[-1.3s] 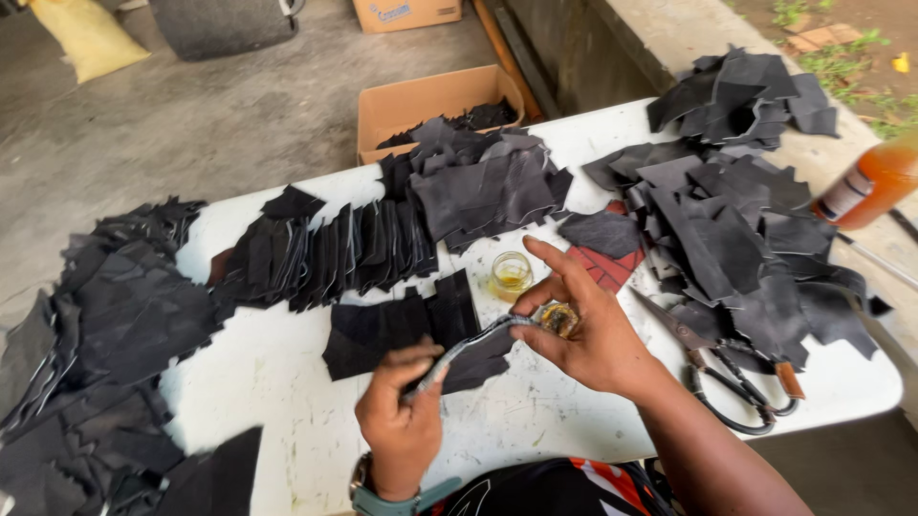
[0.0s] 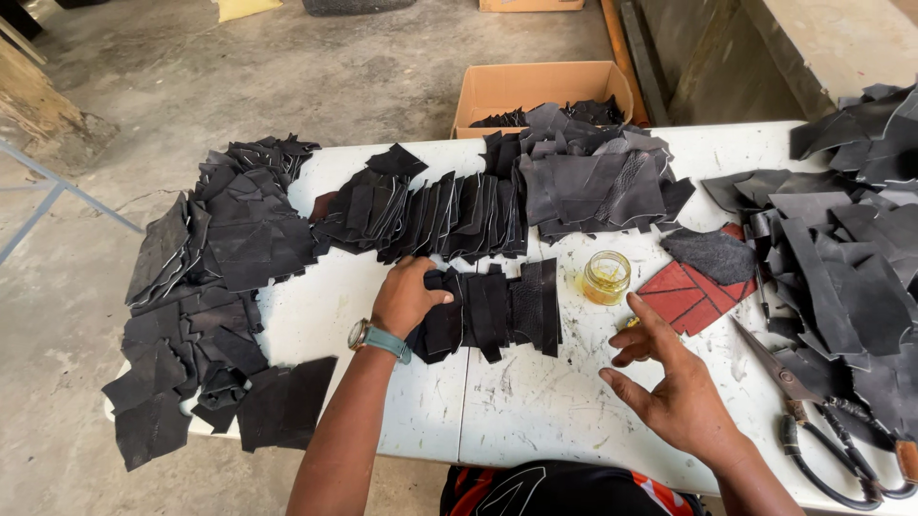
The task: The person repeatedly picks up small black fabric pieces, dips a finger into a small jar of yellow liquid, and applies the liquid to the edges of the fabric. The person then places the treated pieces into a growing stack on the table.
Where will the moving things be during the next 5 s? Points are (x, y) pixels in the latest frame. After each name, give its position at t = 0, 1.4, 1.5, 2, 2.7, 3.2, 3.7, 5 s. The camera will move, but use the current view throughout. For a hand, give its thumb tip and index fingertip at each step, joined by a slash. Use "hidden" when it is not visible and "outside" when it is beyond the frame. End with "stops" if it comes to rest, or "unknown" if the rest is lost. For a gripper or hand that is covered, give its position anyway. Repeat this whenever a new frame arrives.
bunch of black fabric pieces: (435, 321) (405, 321) stops
single narrow black fabric strip: hidden hidden (336, 216) (336, 204) (309, 294) stops
bunch of black fabric pieces: (359, 208) (359, 208) (359, 208) (359, 208) (359, 208) (362, 206) (378, 217) (492, 335)
left hand: (449, 297)/(435, 267) (338, 228)/(327, 218) (333, 228)/(325, 220) (320, 235)/(320, 228) (359, 232)/(353, 223) (346, 232)/(349, 216) (321, 212)/(343, 199) (478, 347)/(468, 341)
right hand: (606, 382)/(635, 297) (632, 358)/(661, 280) (632, 358)/(659, 280) (636, 359)/(664, 282) (631, 363)/(656, 288) (641, 366)/(668, 286) (621, 345)/(708, 245) (618, 332)/(603, 279)

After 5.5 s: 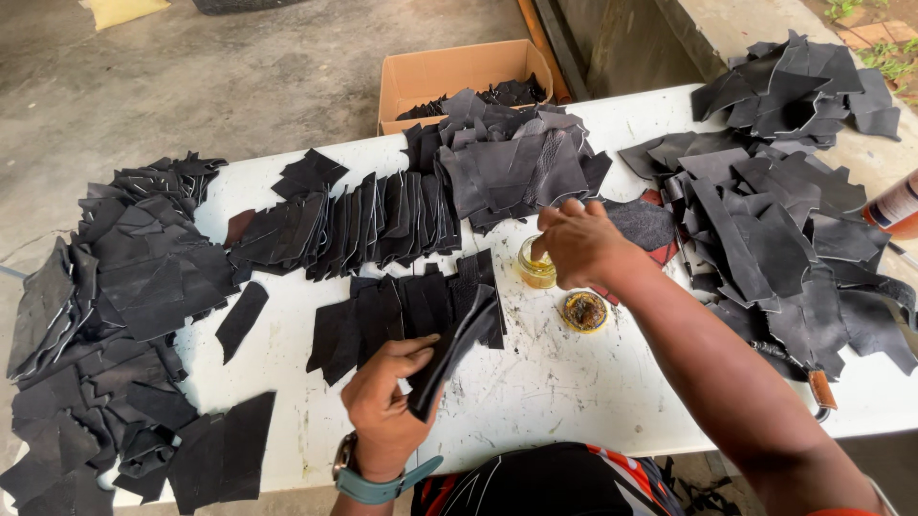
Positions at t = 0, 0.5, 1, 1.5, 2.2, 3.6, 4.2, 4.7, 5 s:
bunch of black fabric pieces: (452, 351) (524, 338) (523, 338) (516, 336) (509, 338) (483, 337) (486, 336) (509, 329) (518, 315)
left hand: (441, 356)/(425, 359) (504, 339)/(495, 346) (507, 342)/(498, 346) (502, 342)/(487, 348) (497, 345)/(479, 350) (471, 345)/(456, 346) (477, 342)/(461, 345) (498, 340)/(485, 335) (504, 330)/(489, 332)
right hand: (574, 273)/(531, 262) (617, 353)/(582, 290) (602, 352)/(571, 297) (573, 379)/(548, 320) (566, 375)/(554, 313) (584, 294)/(552, 248) (587, 297)/(550, 267) (563, 397)/(534, 309) (549, 414)/(513, 332)

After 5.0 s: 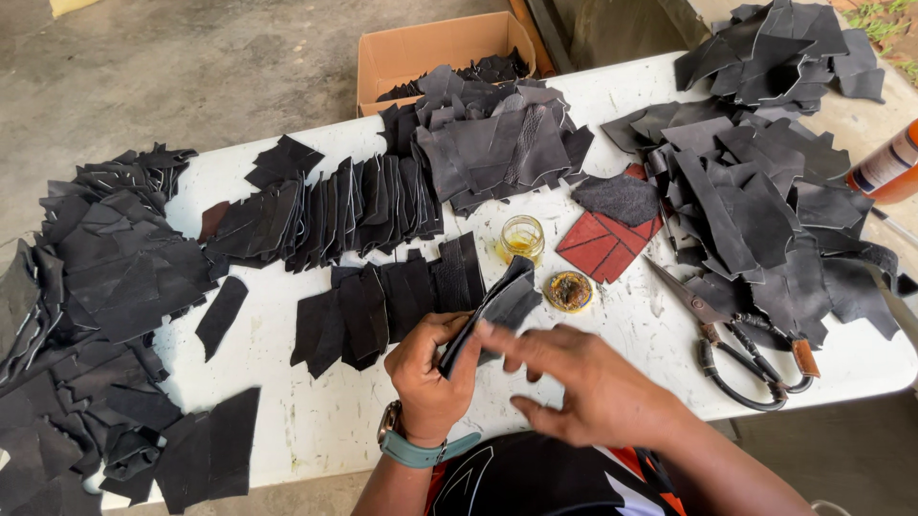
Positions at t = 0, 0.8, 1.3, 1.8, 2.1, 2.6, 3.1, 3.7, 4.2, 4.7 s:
bunch of black fabric pieces: (491, 312) (487, 310) (444, 321) (464, 314) (485, 314) (492, 311) (491, 315) (489, 321) (496, 342) (501, 326)
left hand: (477, 328)/(463, 330) (474, 328)/(460, 325) (435, 330)/(417, 333) (448, 323)/(439, 321) (470, 320)/(459, 320) (481, 324)/(462, 320) (478, 325)/(461, 327) (476, 329)/(460, 335) (477, 342)/(470, 351) (496, 337)/(476, 337)
right hand: (525, 413)/(484, 331) (511, 414)/(481, 363) (547, 277)/(512, 248) (550, 338)/(520, 267) (536, 417)/(488, 331) (518, 424)/(471, 369) (514, 411)/(470, 335) (518, 416)/(480, 343) (562, 349)/(536, 285) (538, 391)/(500, 348)

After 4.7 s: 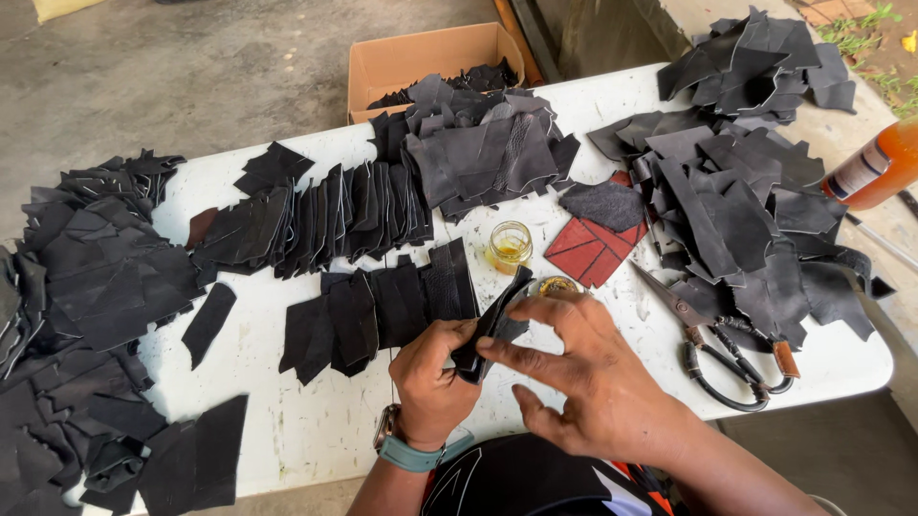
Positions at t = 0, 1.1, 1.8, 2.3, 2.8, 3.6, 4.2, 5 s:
bunch of black fabric pieces: (492, 324) (461, 316) (477, 309) (479, 310) (475, 330) (490, 340) (489, 343) (391, 340)
left hand: (486, 335)/(467, 335) (455, 323)/(437, 322) (472, 321)/(454, 319) (468, 321)/(455, 320) (460, 331)/(446, 341) (473, 337)/(461, 353) (472, 342)/(465, 350) (378, 337)/(368, 326)
right hand: (528, 387)/(491, 345) (543, 321)/(507, 281) (515, 405)/(471, 355) (500, 408)/(461, 385) (530, 351)/(508, 298) (561, 345)/(528, 312) (564, 331)/(539, 301) (561, 336)/(565, 259)

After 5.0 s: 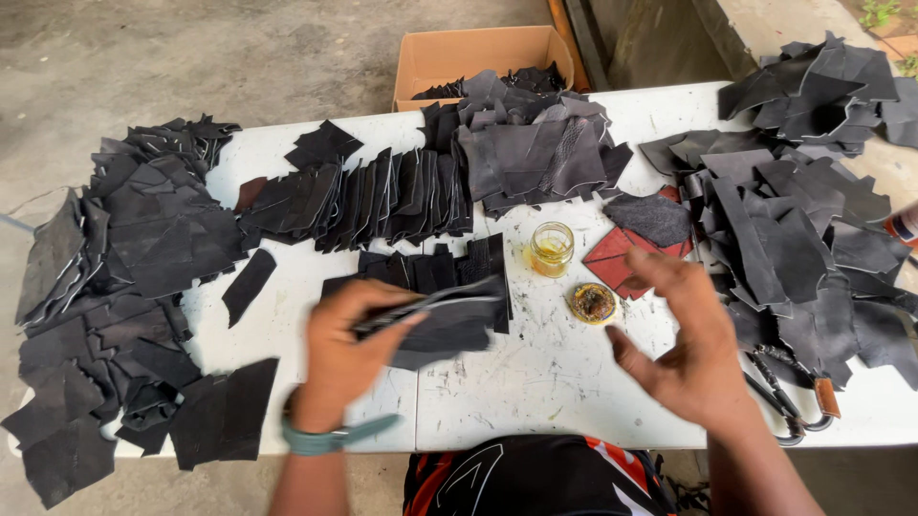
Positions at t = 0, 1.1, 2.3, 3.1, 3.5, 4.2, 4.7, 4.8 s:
bunch of black fabric pieces: (435, 318) (313, 320) (320, 315) stops
bunch of black fabric pieces: (298, 204) (298, 204) (305, 186) (563, 283) (554, 288) (564, 289) (560, 296) (561, 298)
left hand: (422, 314)/(415, 301) (343, 293)/(328, 259) (249, 184)/(260, 175) (540, 290)/(520, 302) (536, 298)/(509, 265) (558, 308)/(554, 282) (553, 314)/(550, 296) (556, 320)/(553, 301)
right hand: (609, 336)/(627, 257) (601, 310)/(616, 233) (573, 289)/(613, 199) (592, 282)/(636, 194) (592, 286)/(628, 199) (622, 245)/(637, 192) (600, 281)/(628, 204) (600, 284)/(627, 206)

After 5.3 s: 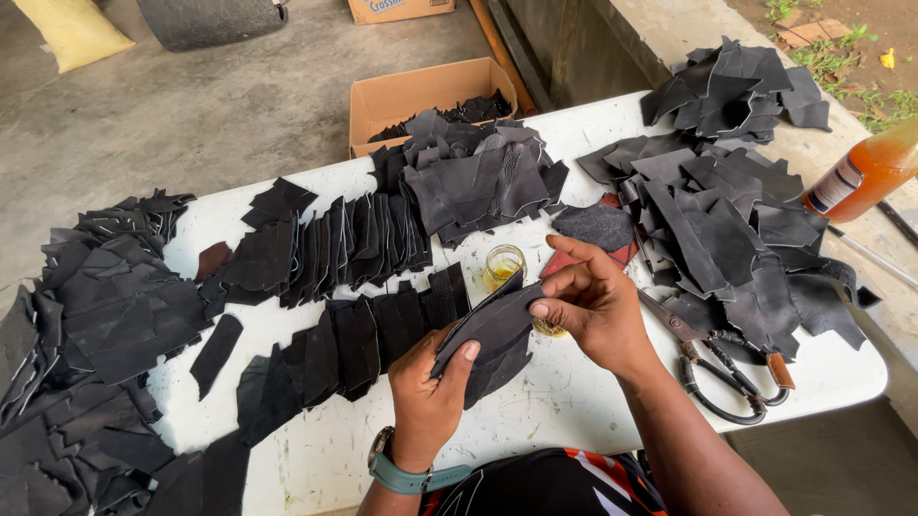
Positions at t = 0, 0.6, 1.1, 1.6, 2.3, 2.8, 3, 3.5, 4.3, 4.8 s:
bunch of black fabric pieces: (491, 333) (450, 336) (432, 342) (470, 332) (474, 335) (473, 333) (462, 340) (448, 344) (450, 327) (470, 318)
left hand: (475, 343)/(472, 322) (436, 347)/(432, 336) (421, 360)/(404, 370) (456, 349)/(443, 362) (459, 349)/(449, 361) (457, 351)/(445, 362) (450, 354)/(435, 366) (441, 360)/(423, 369) (445, 340)/(427, 349) (457, 339)/(443, 340)
right hand: (538, 307)/(552, 242) (523, 309)/(524, 239) (525, 315)/(501, 287) (548, 361)/(520, 295) (545, 341)/(520, 293) (518, 370)/(481, 326) (545, 318)/(527, 274) (541, 303)/(511, 289) (546, 317)/(513, 281) (531, 394)/(488, 313)

